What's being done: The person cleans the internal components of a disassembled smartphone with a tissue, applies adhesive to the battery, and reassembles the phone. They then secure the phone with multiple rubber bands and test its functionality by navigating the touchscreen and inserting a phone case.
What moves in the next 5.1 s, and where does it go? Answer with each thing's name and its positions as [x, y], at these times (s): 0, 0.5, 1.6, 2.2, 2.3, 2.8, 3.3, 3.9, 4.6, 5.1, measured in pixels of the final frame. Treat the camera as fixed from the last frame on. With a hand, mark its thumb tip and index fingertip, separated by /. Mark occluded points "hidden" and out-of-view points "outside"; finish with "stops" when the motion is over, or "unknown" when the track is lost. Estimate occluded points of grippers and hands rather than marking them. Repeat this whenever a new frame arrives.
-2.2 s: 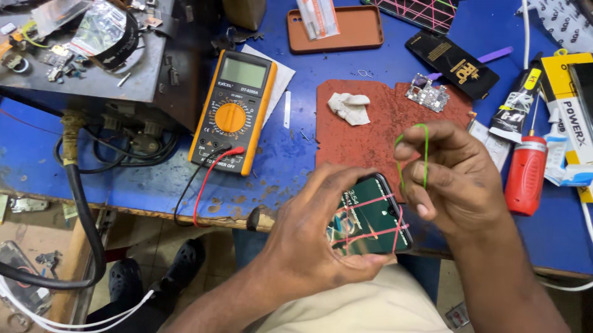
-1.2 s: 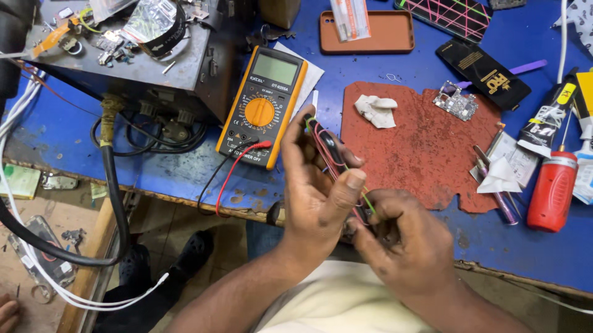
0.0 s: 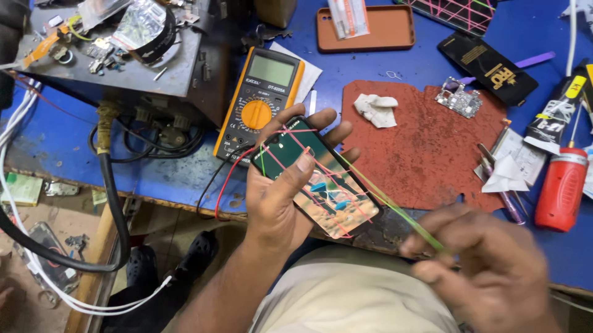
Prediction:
smartphone wrapped in pink rubber bands: [316, 179] [325, 165] [308, 171] [289, 162] [290, 161] [352, 174] [378, 177] [374, 191] [370, 191] [367, 193]
green rubber band: [383, 199] [349, 165] [328, 179] [305, 165] [304, 163] [349, 165] [380, 177] [376, 191] [373, 192] [370, 193]
left hand: [310, 158]/[300, 108] [340, 167]/[304, 100] [311, 151]/[319, 127] [271, 138]/[290, 115] [264, 137]/[290, 112] [316, 160]/[324, 117] [369, 177]/[338, 120] [367, 168]/[344, 133] [359, 174]/[345, 133] [370, 195]/[354, 146]
right hand: [420, 269]/[442, 262] [353, 222]/[361, 209] [346, 253]/[349, 242] [343, 248]/[335, 217] [344, 252]/[335, 225] [367, 222]/[368, 163] [395, 220]/[383, 174] [393, 230]/[380, 183] [390, 232]/[375, 187] [384, 238]/[370, 185]

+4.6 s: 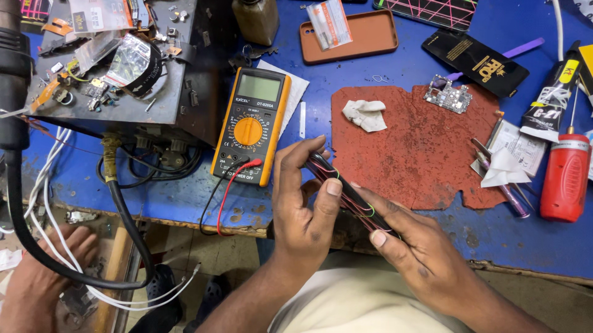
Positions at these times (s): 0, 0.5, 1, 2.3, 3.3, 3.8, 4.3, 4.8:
smartphone wrapped in pink rubber bands: [350, 196] [347, 198] [349, 196] [354, 200] [374, 209] [396, 135] [435, 61] [445, 55]
green rubber band: [353, 196] [350, 198] [355, 199] [361, 205] [377, 215] [398, 143] [435, 68] [444, 61]
left hand: [333, 181]/[318, 142] [348, 200]/[327, 154] [350, 201]/[327, 147] [348, 194]/[333, 136] [315, 174]/[352, 135] [330, 57]/[371, 54] [373, 13]/[404, 18] [401, 42]/[428, 51]
right hand: [376, 235]/[361, 190] [369, 241]/[354, 189] [377, 238]/[358, 191] [389, 223]/[347, 197] [426, 190]/[349, 198] [460, 111]/[371, 124] [422, 99]/[425, 56] [490, 50]/[438, 51]

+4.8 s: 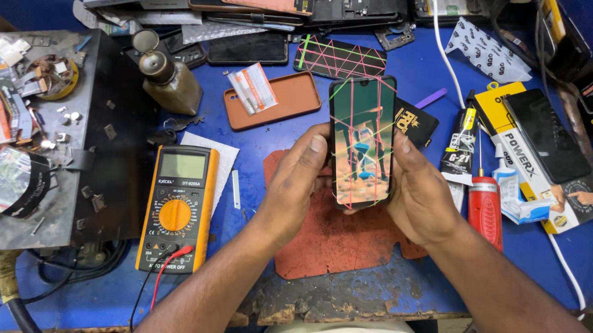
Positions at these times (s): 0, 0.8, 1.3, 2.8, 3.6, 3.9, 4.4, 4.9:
left hand: [315, 138]/[346, 133] [327, 151]/[350, 135] [332, 191]/[351, 142] [341, 194]/[348, 142] [335, 197]/[348, 132] [338, 198]/[350, 136] [334, 198]/[348, 133] [329, 200]/[346, 136]
right hand: [402, 139]/[356, 130] [391, 146]/[351, 137] [363, 175]/[357, 138] [384, 163]/[352, 142] [375, 180]/[352, 141] [376, 179]/[351, 142] [367, 191]/[351, 141] [370, 188]/[351, 144]

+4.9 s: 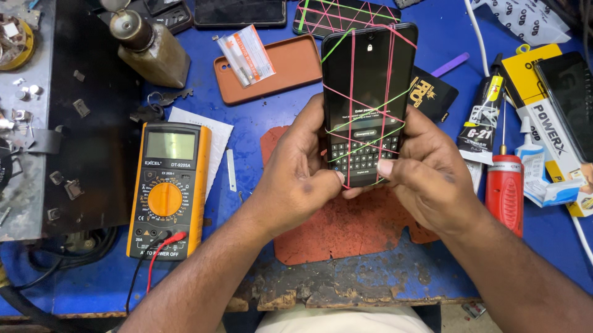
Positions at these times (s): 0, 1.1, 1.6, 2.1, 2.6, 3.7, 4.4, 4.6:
smartphone wrapped in pink rubber bands: [367, 106] [368, 110] [377, 113] [377, 112] [371, 110] [365, 107] stops
green rubber band: [368, 114] [368, 119] [377, 125] [377, 123] [372, 120] [365, 114] stops
left hand: [334, 176]/[358, 100] [347, 175]/[360, 115] [345, 180]/[365, 113] [345, 180]/[365, 116] [341, 180]/[360, 114] [337, 174]/[352, 105] [335, 174]/[353, 110] [336, 173]/[352, 110]
right hand: [383, 163]/[362, 111] [381, 161]/[364, 118] [378, 155]/[372, 123] [384, 159]/[369, 122] [400, 152]/[366, 119] [387, 189]/[359, 114] [383, 185]/[358, 112] [384, 187]/[359, 110]

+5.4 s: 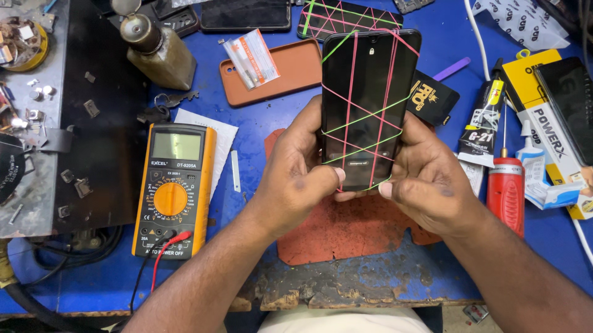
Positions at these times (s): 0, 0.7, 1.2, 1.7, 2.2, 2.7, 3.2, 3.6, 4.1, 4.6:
left hand: [336, 176]/[355, 108] [336, 175]/[354, 101] [336, 175]/[353, 102] [338, 172]/[355, 103] [334, 163]/[354, 108] [322, 124]/[353, 104] [308, 116]/[350, 104] stops
right hand: [386, 190]/[363, 112] [384, 189]/[362, 114] [383, 188]/[362, 111] [383, 187]/[362, 109] [379, 187]/[363, 108] [374, 192]/[366, 100] stops

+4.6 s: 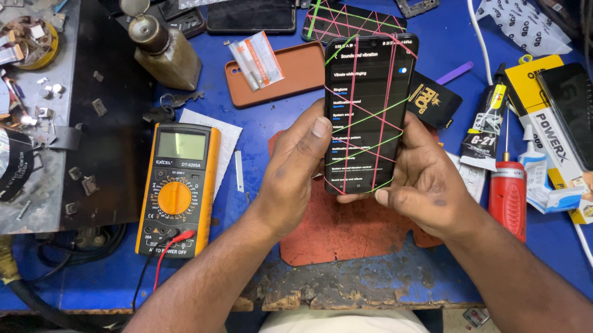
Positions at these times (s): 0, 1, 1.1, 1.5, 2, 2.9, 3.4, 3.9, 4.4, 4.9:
smartphone wrapped in pink rubber bands: [368, 114] [368, 114] [368, 115] [369, 115] [371, 115] [373, 118] [369, 115] [367, 117] [336, 89] [321, 84]
green rubber band: [368, 117] [368, 118] [368, 119] [369, 118] [371, 119] [374, 116] [370, 113] [368, 110] [338, 89] [323, 86]
left hand: [319, 120]/[357, 105] [320, 120]/[357, 105] [320, 120]/[358, 106] [321, 121]/[358, 108] [326, 123]/[364, 109] [329, 121]/[368, 112] [325, 119]/[362, 103] [310, 110]/[355, 96] [274, 93]/[329, 65] [261, 92]/[322, 63]
right hand: [378, 191]/[371, 103] [374, 188]/[369, 108] [374, 187]/[367, 111] [373, 186]/[368, 111] [362, 189]/[372, 105] [365, 190]/[374, 107] [373, 193]/[379, 94] [381, 193]/[385, 84] [379, 159]/[384, 88] [375, 153]/[372, 129]

